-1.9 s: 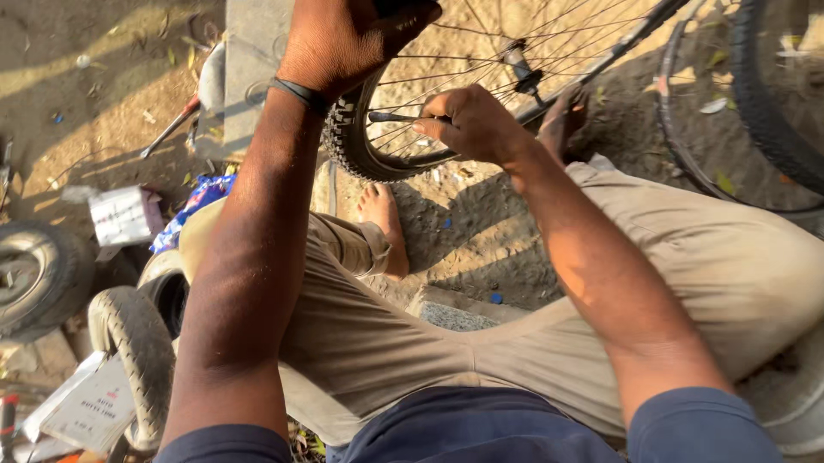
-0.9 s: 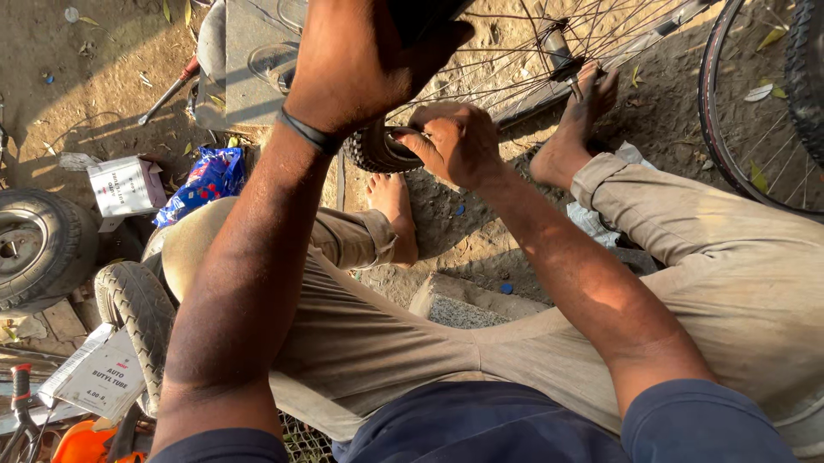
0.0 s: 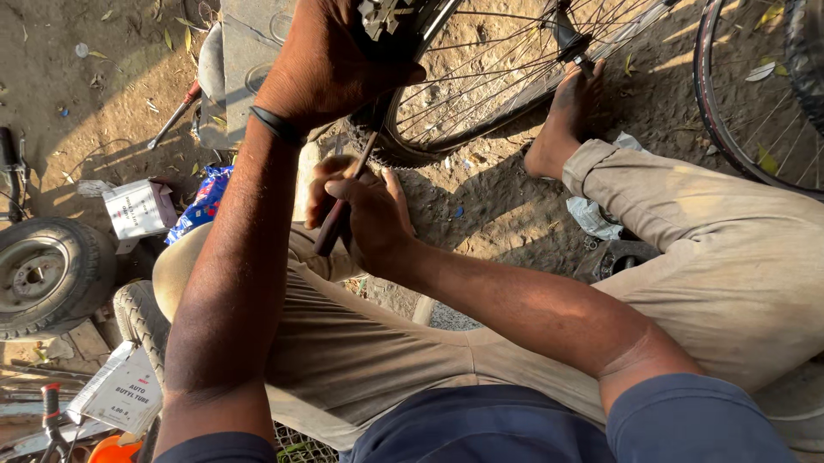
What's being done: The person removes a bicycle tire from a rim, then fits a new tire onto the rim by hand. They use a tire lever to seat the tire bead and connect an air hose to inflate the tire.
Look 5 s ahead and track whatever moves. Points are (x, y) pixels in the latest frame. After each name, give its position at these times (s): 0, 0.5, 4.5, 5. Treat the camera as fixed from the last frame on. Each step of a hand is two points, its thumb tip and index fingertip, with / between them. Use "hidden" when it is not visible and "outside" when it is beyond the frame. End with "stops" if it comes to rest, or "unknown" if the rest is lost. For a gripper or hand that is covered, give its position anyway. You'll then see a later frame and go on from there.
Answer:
bicycle wheel with knobby black tire and orange reflector: (542, 45) (559, 44) hidden hidden
flat screwdriver with dark red handle: (345, 197) (332, 192) (414, 154) (426, 121)
right hand: (336, 182)/(329, 168) (316, 191)/(292, 195) (405, 160)/(408, 163) (421, 127)/(437, 114)

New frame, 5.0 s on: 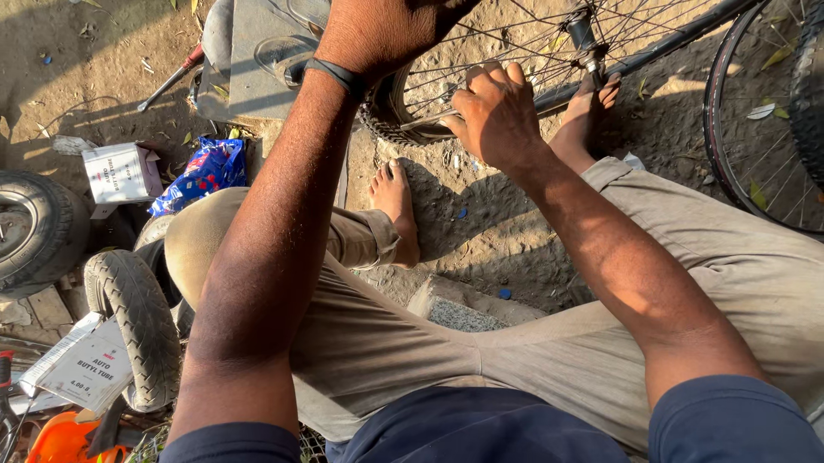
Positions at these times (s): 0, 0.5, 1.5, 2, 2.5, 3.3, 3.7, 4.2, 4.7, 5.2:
bicycle wheel with knobby black tire and orange reflector: hidden (576, 23) hidden hidden (595, 24) outside outside (710, 7) (727, 19) (695, 17)
flat screwdriver with dark red handle: (451, 116) (460, 102) (403, 168) (386, 151) (416, 188) outside outside outside outside outside
right hand: (445, 122)/(463, 110) (449, 112)/(476, 104) (399, 163)/(399, 183) (365, 158)/(362, 161) (415, 185)/(408, 180) outside outside outside outside outside

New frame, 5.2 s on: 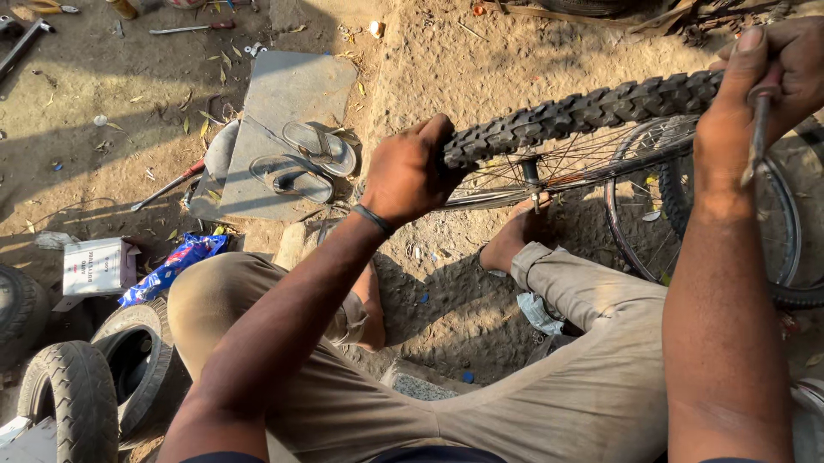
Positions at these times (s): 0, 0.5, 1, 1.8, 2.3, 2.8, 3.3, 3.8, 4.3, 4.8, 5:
bicycle wheel with knobby black tire and orange reflector: (547, 154) (556, 163) (548, 154) (476, 169) (374, 180) (395, 169) (396, 162) (408, 166) (408, 166) (412, 166) (416, 178)
flat screwdriver with dark red handle: (761, 118) (743, 140) (727, 129) (541, 213) (505, 254) (477, 279) stops
left hand: (471, 168)/(445, 144) (479, 224)/(454, 193) (483, 196)/(447, 172) (440, 159)/(402, 152) (312, 202)/(290, 208) (333, 195)/(311, 194) (342, 217)/(309, 216) (350, 217)/(319, 216) (353, 221)/(318, 224) (354, 223)/(316, 226) (354, 230)/(329, 228)
right hand: (748, 49)/(740, 58) (716, 50)/(710, 59) (718, 24)/(700, 35) (530, 194)/(535, 213) (501, 246)/(501, 248) (350, 243)/(344, 229) (351, 232)/(333, 232) (357, 234)/(336, 230) (356, 246)/(336, 230) (354, 241)/(333, 235) (357, 249)/(340, 244)

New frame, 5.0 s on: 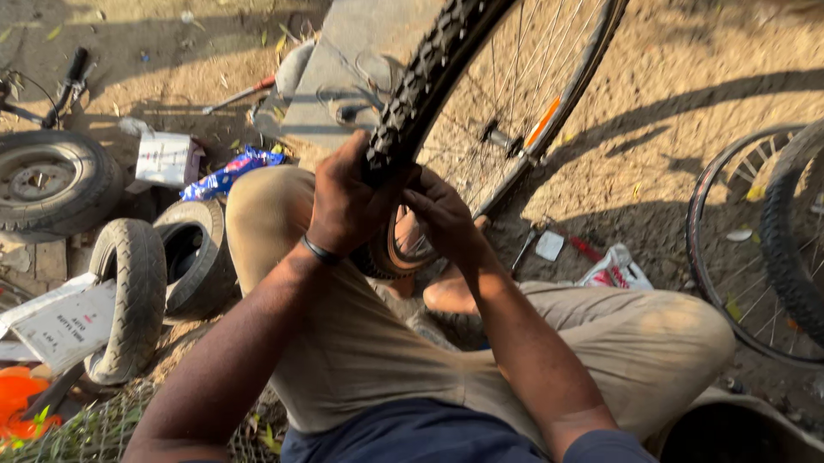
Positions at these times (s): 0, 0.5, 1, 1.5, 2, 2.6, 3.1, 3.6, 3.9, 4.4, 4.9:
bicycle wheel with knobby black tire and orange reflector: (489, 126) (486, 129) (487, 131) (487, 135) (486, 129) (481, 133) (482, 144) (483, 146) (480, 141) (482, 134) (490, 118)
left hand: (410, 168)/(385, 160) (414, 164)/(394, 153) (410, 165)/(392, 147) (413, 172)/(388, 150) (392, 106)/(396, 140) (351, 109)/(377, 141) (333, 122)/(376, 136) (336, 124)/(374, 135) (343, 118)/(377, 132) (354, 112)/(376, 138) (391, 97)/(394, 132)
right hand: (408, 191)/(391, 183) (408, 190)/(388, 179) (405, 201)/(393, 180) (405, 197)/(395, 190) (408, 193)/(391, 175) (400, 189)/(384, 172) (393, 195)/(380, 190) (388, 194)/(376, 191) (386, 193)/(374, 193) (394, 190)/(381, 181) (407, 177)/(397, 152)

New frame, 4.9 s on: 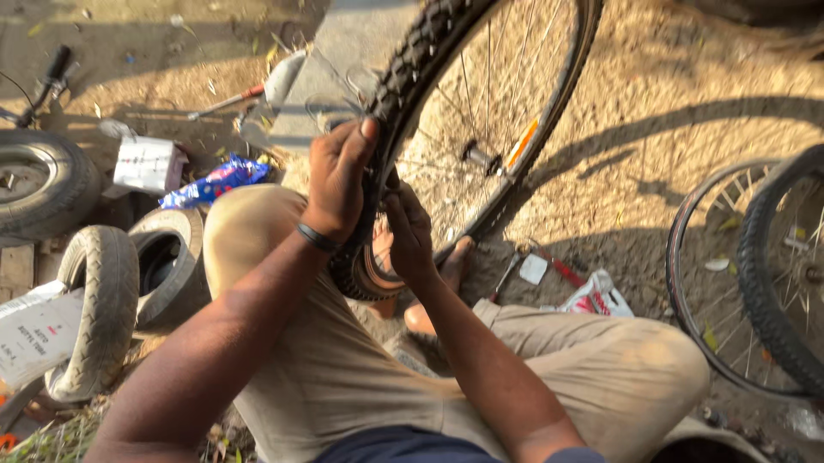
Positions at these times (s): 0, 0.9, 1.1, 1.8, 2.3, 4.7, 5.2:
left hand: (367, 122)/(370, 156) (371, 118)/(379, 154) (373, 117)/(379, 156) (322, 132)/(346, 133) unknown
right hand: (386, 198)/(376, 173) (392, 194)/(383, 164) (391, 193)/(379, 165) (375, 210)/(369, 196) unknown

